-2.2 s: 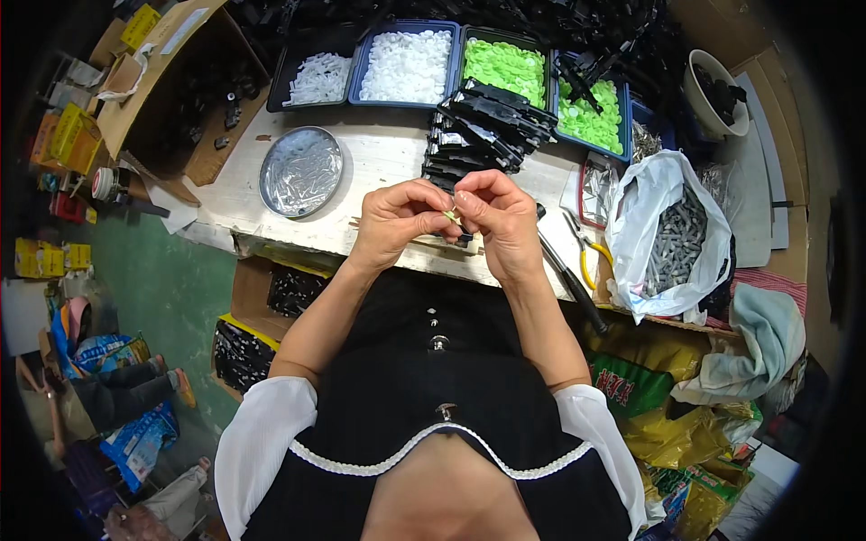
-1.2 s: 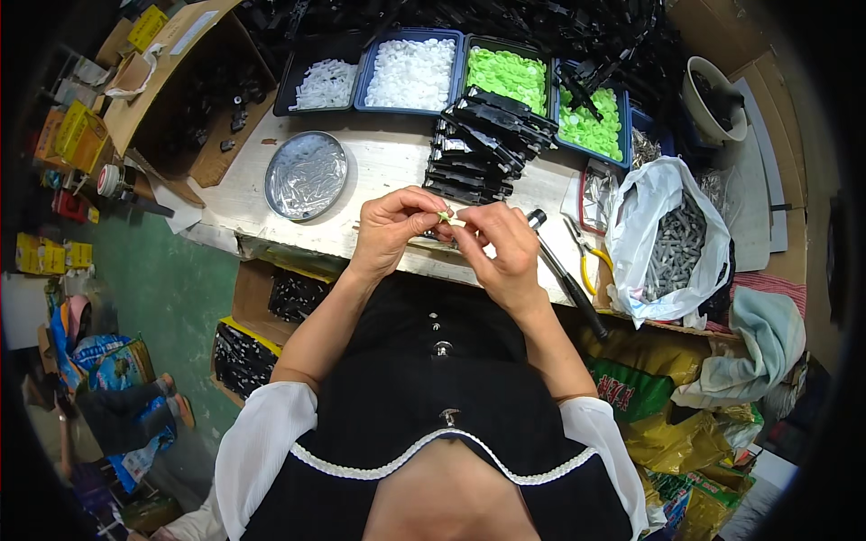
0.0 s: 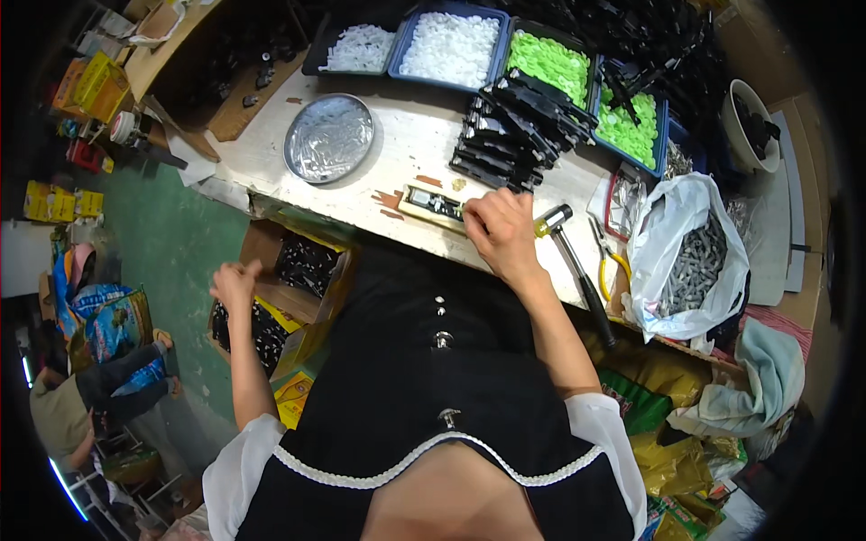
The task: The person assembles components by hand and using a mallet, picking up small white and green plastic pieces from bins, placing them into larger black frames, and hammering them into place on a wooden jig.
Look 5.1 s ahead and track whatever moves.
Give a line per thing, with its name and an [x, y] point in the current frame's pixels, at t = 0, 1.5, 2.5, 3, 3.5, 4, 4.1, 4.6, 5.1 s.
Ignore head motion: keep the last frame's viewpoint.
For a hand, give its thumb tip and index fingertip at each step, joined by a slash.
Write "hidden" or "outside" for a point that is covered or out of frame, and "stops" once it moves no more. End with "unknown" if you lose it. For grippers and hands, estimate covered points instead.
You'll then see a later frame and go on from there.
small green plastic piece: hidden hidden hidden hidden [608, 145] [551, 191] [547, 189] [522, 170] [489, 188]
left hand: [246, 268]/[240, 257] [443, 208]/[448, 191] [604, 126]/[607, 126] [621, 120]/[621, 117] [594, 151]/[605, 142] [532, 190]/[545, 183] [527, 189]/[540, 182] [504, 170]/[512, 167] [473, 180]/[473, 175]
right hand: [471, 218]/[473, 215] [553, 216]/[553, 207] [621, 219]/[623, 214] [626, 213]/[627, 203] [643, 195]/[641, 191] [565, 174]/[562, 175] [559, 173]/[556, 175] [530, 173]/[526, 164] [501, 201]/[504, 197]

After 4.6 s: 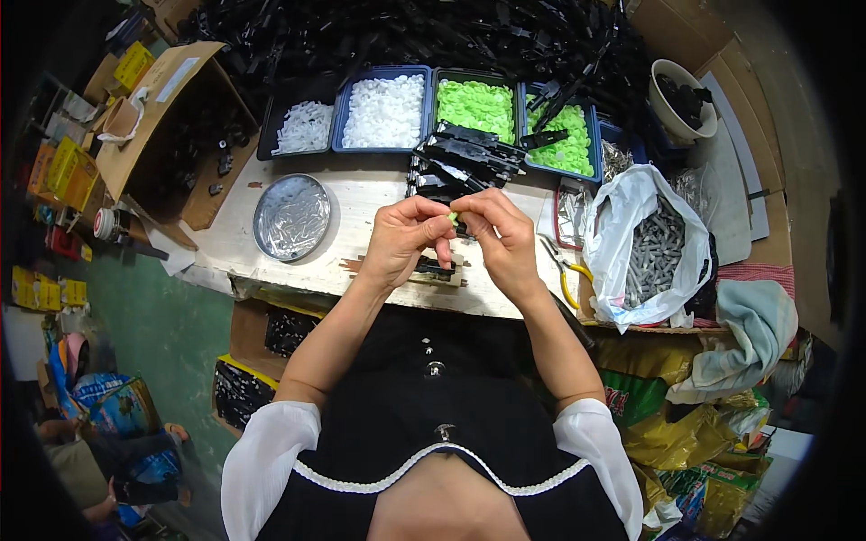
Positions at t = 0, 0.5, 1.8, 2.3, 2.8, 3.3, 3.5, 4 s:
small green plastic piece: [453, 218] [432, 238] [408, 259] [404, 261] stops
left hand: [442, 219]/[449, 214] [420, 233]/[418, 228] [412, 269]/[412, 256] [417, 270]/[419, 263] [320, 134]/[313, 129] [310, 138]/[310, 132] [321, 123]/[322, 116] [306, 106]/[305, 103]
right hand: [465, 216]/[459, 209] [449, 246]/[450, 242] [569, 233]/[568, 227] [628, 245]/[635, 232] [626, 249]/[627, 239] [624, 240]/[625, 233] [644, 246]/[647, 248] [643, 240]/[647, 232]

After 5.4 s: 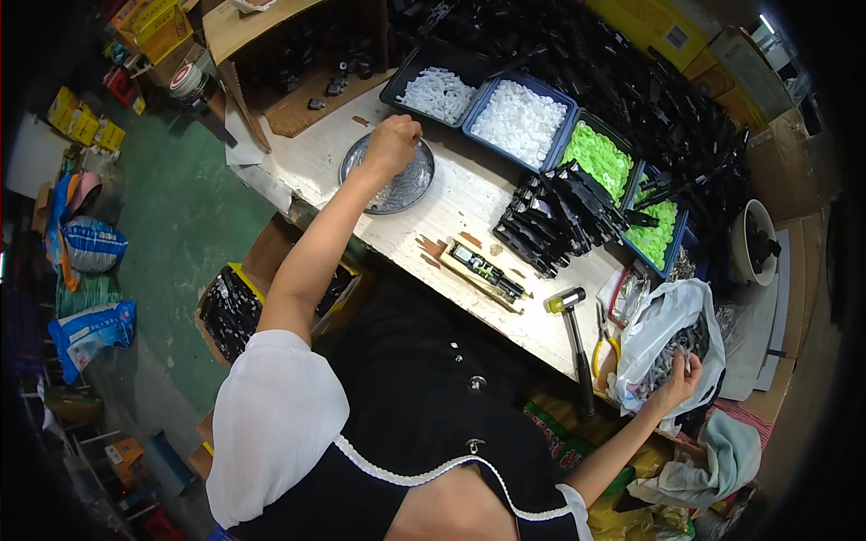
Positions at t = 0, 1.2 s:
small white plastic pin: [417, 138] [504, 231]
small gray plastic sleeve: [683, 354] [524, 244]
left hand: [415, 140]/[417, 140] [494, 230]/[497, 222]
right hand: [682, 354]/[689, 354] [523, 260]/[535, 246]

